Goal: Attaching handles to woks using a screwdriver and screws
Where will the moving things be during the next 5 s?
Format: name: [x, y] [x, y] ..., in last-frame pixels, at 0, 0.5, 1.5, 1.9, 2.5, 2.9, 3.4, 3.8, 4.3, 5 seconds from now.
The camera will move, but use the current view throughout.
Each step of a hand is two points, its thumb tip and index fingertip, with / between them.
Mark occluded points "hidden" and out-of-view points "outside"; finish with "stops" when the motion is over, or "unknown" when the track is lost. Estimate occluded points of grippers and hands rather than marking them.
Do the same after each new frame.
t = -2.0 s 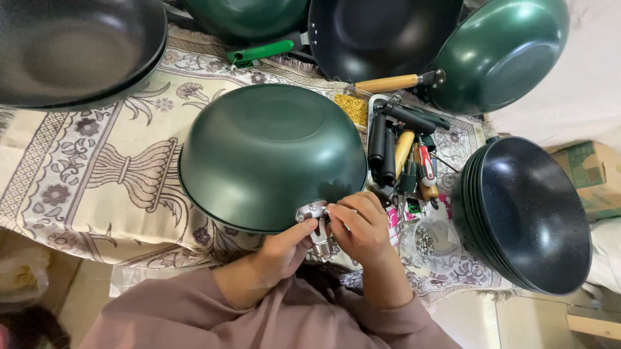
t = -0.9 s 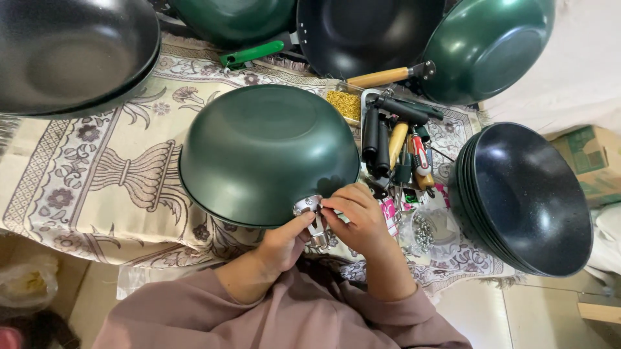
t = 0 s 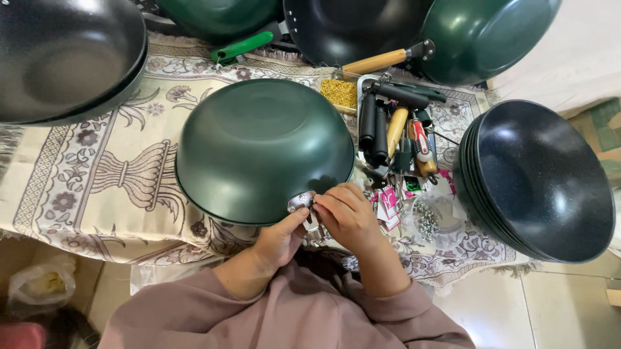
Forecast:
small silver screws: hidden [324, 212] [319, 207] [333, 203] stops
left hand: [311, 206]/[311, 194] [310, 211]/[309, 204] [310, 213]/[306, 203] [313, 211]/[306, 207] [313, 216]/[309, 201] [314, 211]/[308, 198] [312, 214]/[308, 202] [312, 219]/[308, 203] stops
right hand: [315, 202]/[315, 198] [307, 204]/[317, 203] [305, 206]/[315, 200] [312, 205]/[308, 204] [312, 206]/[310, 204] [313, 206]/[311, 202] [314, 209]/[312, 202] [323, 207]/[315, 205] stops

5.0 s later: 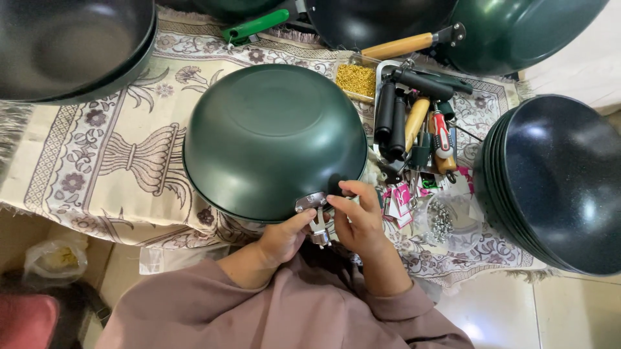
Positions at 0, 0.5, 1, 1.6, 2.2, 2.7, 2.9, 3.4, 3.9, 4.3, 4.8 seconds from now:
left hand: [322, 213]/[320, 197] [321, 215]/[315, 195] [323, 214]/[319, 196] [321, 214]/[319, 198] [317, 210]/[316, 193] [317, 210]/[318, 195] [313, 214]/[311, 194] [314, 208]/[312, 215] [310, 208]/[310, 211] [314, 208]/[315, 202] [314, 210]/[310, 197]
right hand: [340, 203]/[328, 200] [327, 202]/[324, 200] [324, 204]/[326, 202] [330, 210]/[322, 207] [329, 209]/[324, 207] [321, 224]/[313, 218] [318, 226]/[307, 217] [314, 215]/[311, 208] [316, 217]/[310, 213] [315, 226]/[305, 216] [320, 211]/[318, 206]

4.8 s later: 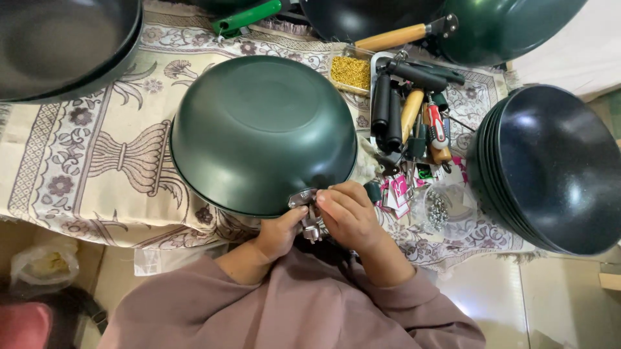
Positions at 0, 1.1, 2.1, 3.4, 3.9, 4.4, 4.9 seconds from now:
left hand: [312, 202]/[307, 190] [315, 206]/[311, 209] [313, 217]/[324, 208] [309, 208]/[306, 191] [298, 206]/[293, 181] [279, 215]/[293, 207] [271, 242]/[269, 231]
right hand: [318, 203]/[317, 198] [318, 206]/[314, 201] [308, 206]/[302, 202] [321, 202]/[315, 200] [323, 196]/[314, 193] [330, 189]/[316, 175] [329, 199]/[323, 178]

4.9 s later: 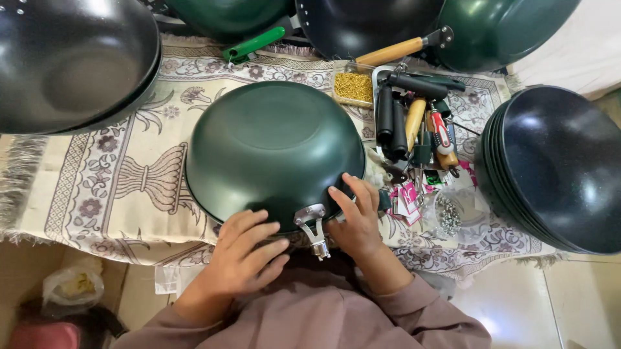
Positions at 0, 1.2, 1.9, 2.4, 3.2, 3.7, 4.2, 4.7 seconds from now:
dark green wok: [276, 155] [292, 147] [288, 146] [287, 150] [278, 154] stops
metal handle bracket: [313, 228] [330, 221] [327, 220] [320, 223] [323, 222] [326, 223] [317, 224] [314, 227]
left hand: [287, 255]/[285, 243] [311, 208]/[330, 195] [302, 207]/[320, 197] [299, 213]/[313, 204] [302, 212]/[319, 202] [301, 213]/[317, 205] [308, 212]/[317, 200] [302, 212]/[315, 201]
right hand: [340, 210]/[333, 191] [335, 209]/[337, 201] [337, 212]/[338, 203] [336, 214]/[335, 207] [338, 216]/[336, 209] [331, 209]/[329, 204] [331, 212]/[322, 209] [323, 208]/[318, 208]

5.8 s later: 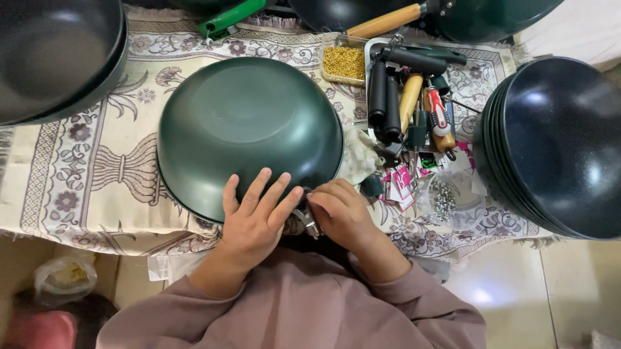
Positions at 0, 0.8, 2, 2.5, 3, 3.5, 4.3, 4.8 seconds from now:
dark green wok: [249, 140] [248, 140] [260, 141] [262, 140] [259, 141] [250, 140] [254, 133] [266, 135]
metal handle bracket: [305, 215] [304, 212] [317, 211] [311, 209] [312, 212] [302, 214] [317, 199] hidden
small silver screws: hidden hidden hidden hidden hidden [342, 210] [345, 195] hidden
left hand: [277, 200]/[304, 185] [280, 200]/[302, 185] [294, 202]/[312, 189] [292, 204]/[310, 190] [288, 202]/[306, 190] [279, 201]/[298, 186] [296, 189]/[310, 175] [299, 196]/[328, 178]
right hand: [310, 197]/[309, 198] [326, 195]/[328, 190] [318, 200]/[318, 184] [309, 221]/[317, 188] [325, 203]/[319, 189] [323, 203]/[326, 187] [331, 188]/[330, 179] [316, 192]/[320, 187]

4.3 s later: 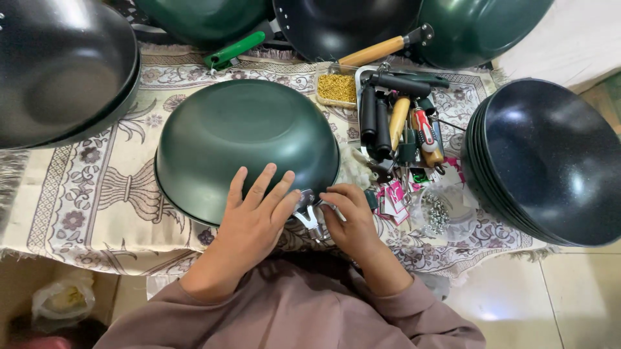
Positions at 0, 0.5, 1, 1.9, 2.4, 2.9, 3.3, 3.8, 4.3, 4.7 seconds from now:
metal handle bracket: [309, 213] hidden hidden hidden hidden [309, 223] [308, 220] [307, 227] [300, 223] [299, 226]
small silver screws: [336, 209] hidden hidden hidden hidden [318, 222] [319, 222] [330, 209] hidden hidden
left hand: [288, 204]/[300, 190] [290, 210]/[317, 192] [291, 210]/[313, 197] [292, 210]/[310, 198] [291, 210]/[311, 197] [283, 213]/[312, 197] [281, 214]/[313, 198] [281, 213]/[306, 197] [276, 214]/[294, 196] [278, 217]/[295, 201]
right hand: [322, 204]/[320, 194] [306, 207]/[311, 201] [313, 199]/[316, 206] [308, 202]/[317, 210] [309, 202]/[314, 210] [304, 207]/[309, 208] [302, 206]/[308, 208] [312, 200]/[312, 203] [328, 207]/[327, 202] [315, 215]/[319, 200]

